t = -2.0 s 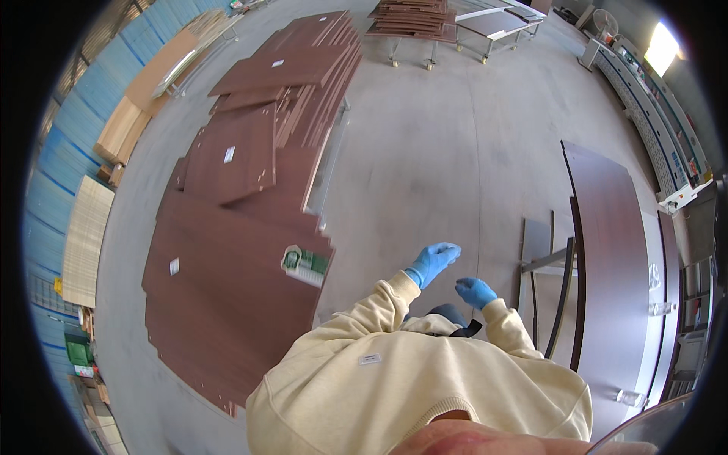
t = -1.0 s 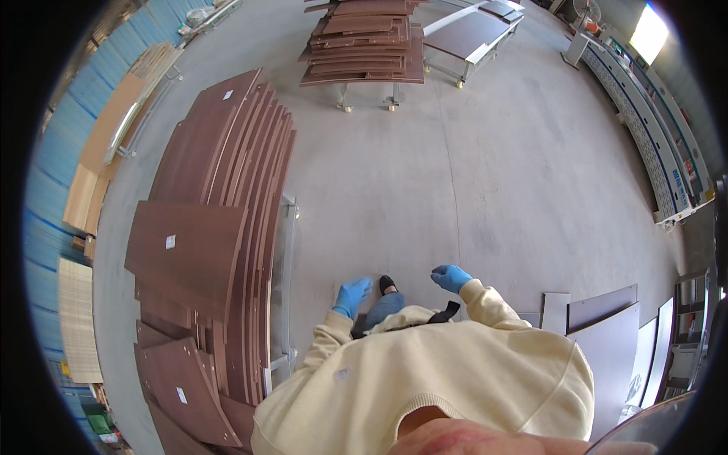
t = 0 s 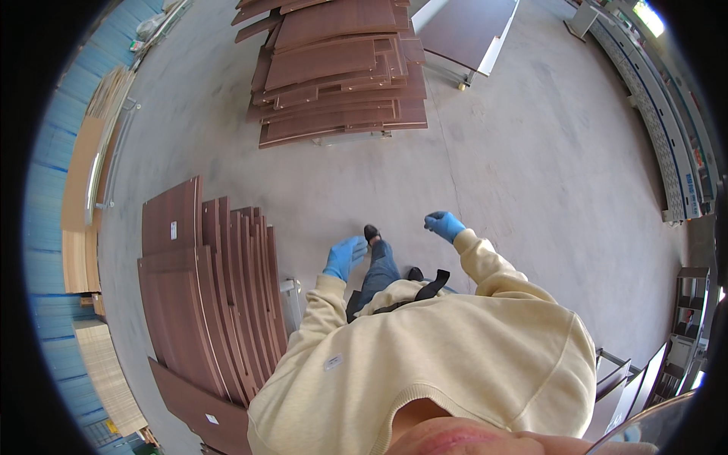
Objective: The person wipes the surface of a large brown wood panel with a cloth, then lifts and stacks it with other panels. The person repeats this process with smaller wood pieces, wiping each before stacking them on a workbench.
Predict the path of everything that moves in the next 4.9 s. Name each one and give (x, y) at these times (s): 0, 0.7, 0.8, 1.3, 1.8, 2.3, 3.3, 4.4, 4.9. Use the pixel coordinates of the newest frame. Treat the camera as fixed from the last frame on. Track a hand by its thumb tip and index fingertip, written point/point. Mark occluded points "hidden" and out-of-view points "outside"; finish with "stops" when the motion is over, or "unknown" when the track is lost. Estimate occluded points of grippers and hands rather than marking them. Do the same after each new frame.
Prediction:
left hand: (355, 236)/(361, 235) (330, 103)/(339, 110) (327, 99)/(335, 105) (322, 98)/(326, 99) (320, 97)/(322, 98) (314, 98)/(322, 98) (317, 94)/(325, 95) (309, 110)/(307, 110) (313, 100)/(315, 103)
right hand: (425, 219)/(424, 220) (394, 121)/(392, 127) (389, 111)/(388, 116) (379, 103)/(376, 102) (381, 104)/(376, 104) (380, 99)/(375, 100) (381, 98)/(375, 96) (365, 95)/(362, 98) (367, 101)/(365, 102)

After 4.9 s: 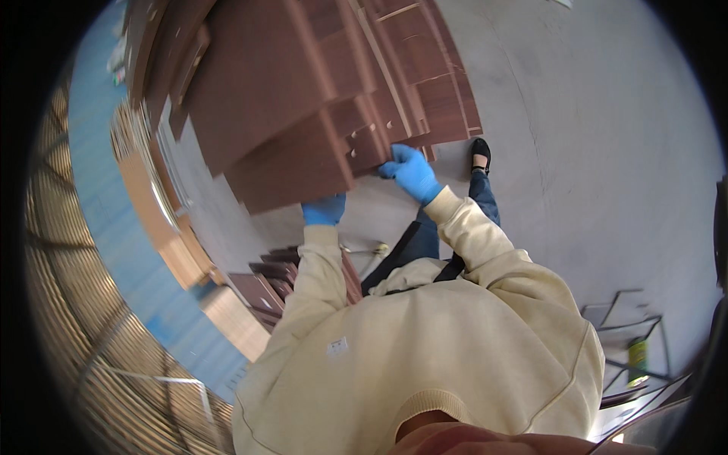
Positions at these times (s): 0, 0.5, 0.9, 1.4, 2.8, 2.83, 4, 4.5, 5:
long narrow brown wood panel with white label: hidden hidden hidden hidden (216, 141) (217, 137) (289, 151) (294, 193) (373, 313)
left hand: (314, 179)/(319, 166) (307, 198)/(314, 189) (299, 194)/(308, 180) (299, 185)/(306, 176) (212, 154)/(226, 140) (213, 153)/(226, 140) (228, 172)/(234, 167) (239, 209)/(245, 204) (275, 291)/(270, 282)
right hand: (381, 167)/(380, 160) (411, 162)/(408, 158) (357, 199)/(362, 193) (332, 173)/(338, 166) (287, 152)/(299, 149) (282, 148)/(296, 147) (413, 86)/(424, 83) (424, 218)/(430, 202) (501, 361)/(498, 363)

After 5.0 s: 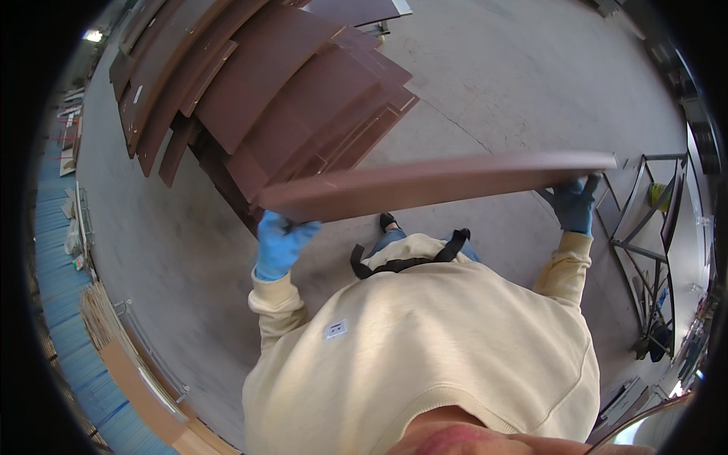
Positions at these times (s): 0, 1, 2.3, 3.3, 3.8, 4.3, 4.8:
long narrow brown wood panel with white label: (438, 182) (501, 212) (572, 284) (608, 359) (621, 373) (637, 386) (658, 374)
pair of small brown wood panels: (301, 119) (296, 119) (530, 196) (650, 267) (662, 319) (667, 343) (670, 358)
left hand: (313, 225)/(305, 203) (276, 139)/(296, 135) (496, 192)/(496, 177) (654, 241)/(656, 244) (664, 304)/(666, 306) (673, 332)/(672, 330) (676, 351)/(675, 348)
right hand: (573, 183)/(570, 169) (579, 265)/(577, 248) (586, 302)/(595, 292) (586, 398)/(585, 396) (601, 405)/(598, 404) (622, 408)/(619, 407) (643, 398)/(642, 396)

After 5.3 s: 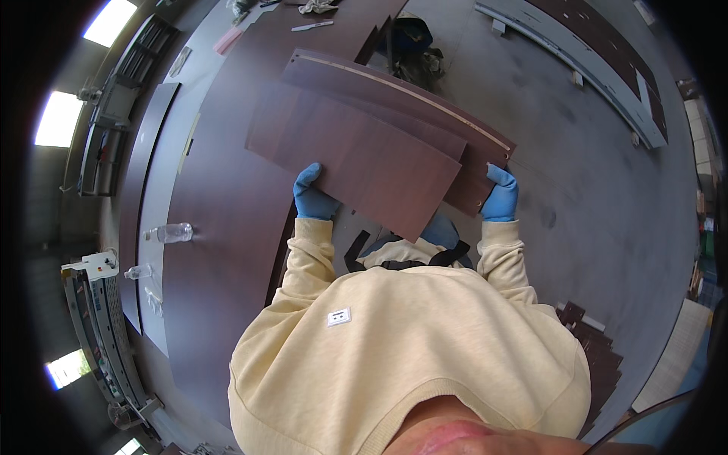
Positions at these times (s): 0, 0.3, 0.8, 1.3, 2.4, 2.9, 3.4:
long narrow brown wood panel with white label: (404, 110) (373, 68) (344, 41) (360, 8) outside outside outside
pair of small brown wood panels: (355, 157) (342, 116) (324, 89) (328, 40) (318, 11) (336, 1) (336, 1)
left hand: (316, 170)/(328, 155) (307, 125)/(317, 112) (296, 94)/(299, 88) (298, 40)/(301, 36) (292, 10)/(296, 8) outside (305, 7)/(303, 12)
right hand: (490, 169)/(484, 151) (453, 106)/(446, 92) (413, 49)/(403, 47) (419, 21)/(414, 21) outside outside outside

